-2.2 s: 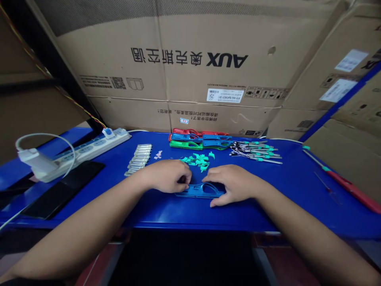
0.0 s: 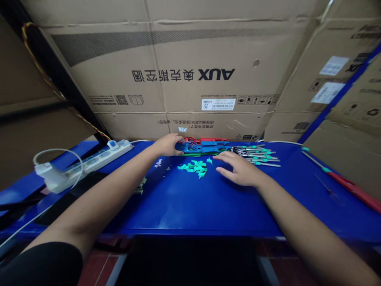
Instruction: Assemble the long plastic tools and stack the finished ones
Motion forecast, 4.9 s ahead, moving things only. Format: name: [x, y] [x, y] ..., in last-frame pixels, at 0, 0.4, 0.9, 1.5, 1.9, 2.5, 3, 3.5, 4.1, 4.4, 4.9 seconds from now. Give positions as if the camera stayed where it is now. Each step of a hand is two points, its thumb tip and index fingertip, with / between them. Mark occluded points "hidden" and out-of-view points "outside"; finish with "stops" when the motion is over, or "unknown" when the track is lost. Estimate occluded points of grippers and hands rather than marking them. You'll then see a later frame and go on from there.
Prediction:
blue plastic handle shell: [192, 146] [183, 148] stops
blue plastic handle shell: [192, 149] [181, 150] hidden hidden hidden hidden hidden hidden hidden hidden hidden
pile of green plastic triggers: [196, 167] [192, 168] [189, 171] [188, 168] hidden hidden hidden hidden hidden hidden [198, 169]
left hand: [182, 153]/[183, 143] [181, 172]/[182, 172] [171, 161]/[182, 163] [159, 162]/[167, 161] [163, 182]/[161, 177] [167, 172]/[165, 169] [163, 176]/[165, 168] [165, 172]/[167, 165] [167, 169]/[168, 167] [166, 169]/[168, 168] [145, 165]/[147, 152]
right hand: [217, 170]/[212, 160] [191, 177]/[194, 160] [184, 173]/[183, 168] [180, 168]/[182, 166] [172, 173]/[172, 166] [171, 171]/[170, 170] [174, 171]/[175, 167] [172, 170]/[169, 166] [168, 169]/[169, 167] [169, 169]/[170, 167] [195, 161]/[191, 158]

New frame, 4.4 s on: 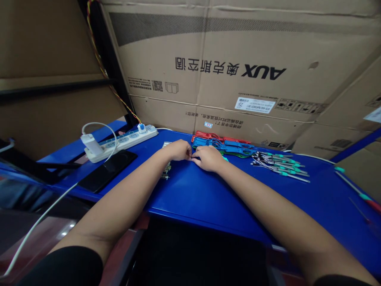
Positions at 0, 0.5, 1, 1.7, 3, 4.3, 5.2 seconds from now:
blue plastic handle shell: [206, 142] [206, 142] [206, 142] [206, 142] [207, 142] [224, 190] [223, 195]
metal tube with green collar and wires: hidden hidden hidden hidden hidden [290, 167] [289, 182]
left hand: [189, 160]/[190, 159] [175, 152]/[176, 140] [177, 152]/[172, 141] [179, 146]/[175, 140] [200, 143]/[196, 144] [227, 197]/[233, 178] [221, 200]/[226, 186]
right hand: [192, 160]/[192, 159] [225, 158]/[220, 154] [249, 161]/[243, 156] [287, 172]/[284, 170] [291, 155]/[286, 155] [281, 166]/[277, 165] [274, 170]/[275, 168]

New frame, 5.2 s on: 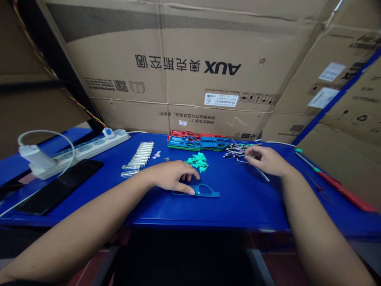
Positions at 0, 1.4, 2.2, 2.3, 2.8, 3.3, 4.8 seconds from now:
metal tube with green collar and wires: [257, 168] [224, 169] [207, 162] [207, 163] [218, 163] [221, 202] [210, 189]
left hand: [194, 196]/[200, 181] [207, 179]/[211, 172] [201, 163]/[196, 169] [202, 164]/[198, 169] [188, 146]/[203, 171] [194, 199]/[199, 194] [187, 189]/[192, 187]
right hand: [244, 159]/[245, 157] [217, 173]/[217, 170] [201, 165]/[198, 165] [202, 166]/[198, 164] [210, 167]/[208, 166] [216, 205]/[214, 206] [200, 190]/[195, 192]

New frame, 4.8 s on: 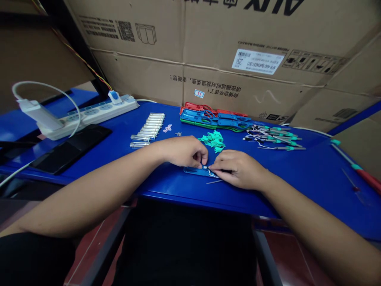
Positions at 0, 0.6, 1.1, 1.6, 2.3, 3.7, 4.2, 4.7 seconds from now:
blue plastic handle shell: [204, 172] [213, 172] [211, 170] stops
metal tube with green collar and wires: [226, 172] [241, 174] [236, 177] [236, 176] [232, 178] [241, 172] stops
left hand: [200, 168]/[205, 167] [210, 174]/[216, 173] [210, 175]/[212, 178] [211, 175]/[212, 177] [210, 175]/[212, 177] [211, 181]/[212, 179] [217, 180]/[213, 178] [214, 177]/[214, 179]
right hand: [214, 171]/[209, 172] [231, 177]/[227, 173] [228, 176]/[225, 179] [228, 175]/[225, 175] [226, 178]/[222, 179] [241, 176]/[231, 172] [238, 173]/[228, 171] [236, 172]/[228, 172]

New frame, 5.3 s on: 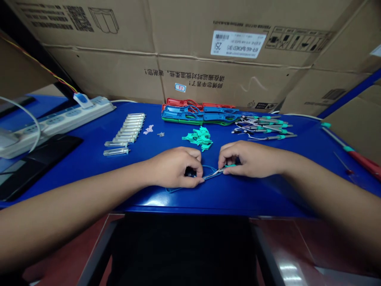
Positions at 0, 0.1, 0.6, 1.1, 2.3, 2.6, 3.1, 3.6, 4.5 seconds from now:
left hand: [203, 183]/[201, 182] [203, 188]/[202, 181] [202, 186]/[201, 181] [202, 183]/[200, 179] [203, 179]/[219, 170] [202, 179]/[218, 172] [203, 179]/[219, 174] [205, 179]/[216, 168] [205, 180]/[209, 173]

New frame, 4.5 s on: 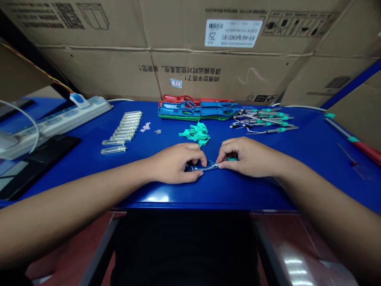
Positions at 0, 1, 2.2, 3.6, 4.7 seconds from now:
blue plastic handle shell: [196, 168] [194, 166] [196, 164] [188, 165] [190, 166]
small green plastic trigger: hidden hidden hidden [203, 138] [201, 163]
left hand: [202, 175]/[206, 169] [192, 172]/[194, 175] [199, 165]/[195, 165] [181, 140]/[183, 142] [196, 178]/[193, 165]
right hand: [219, 165]/[218, 166] [219, 166]/[214, 169] [218, 166]/[214, 169] [204, 140]/[206, 138] [210, 165]/[210, 168]

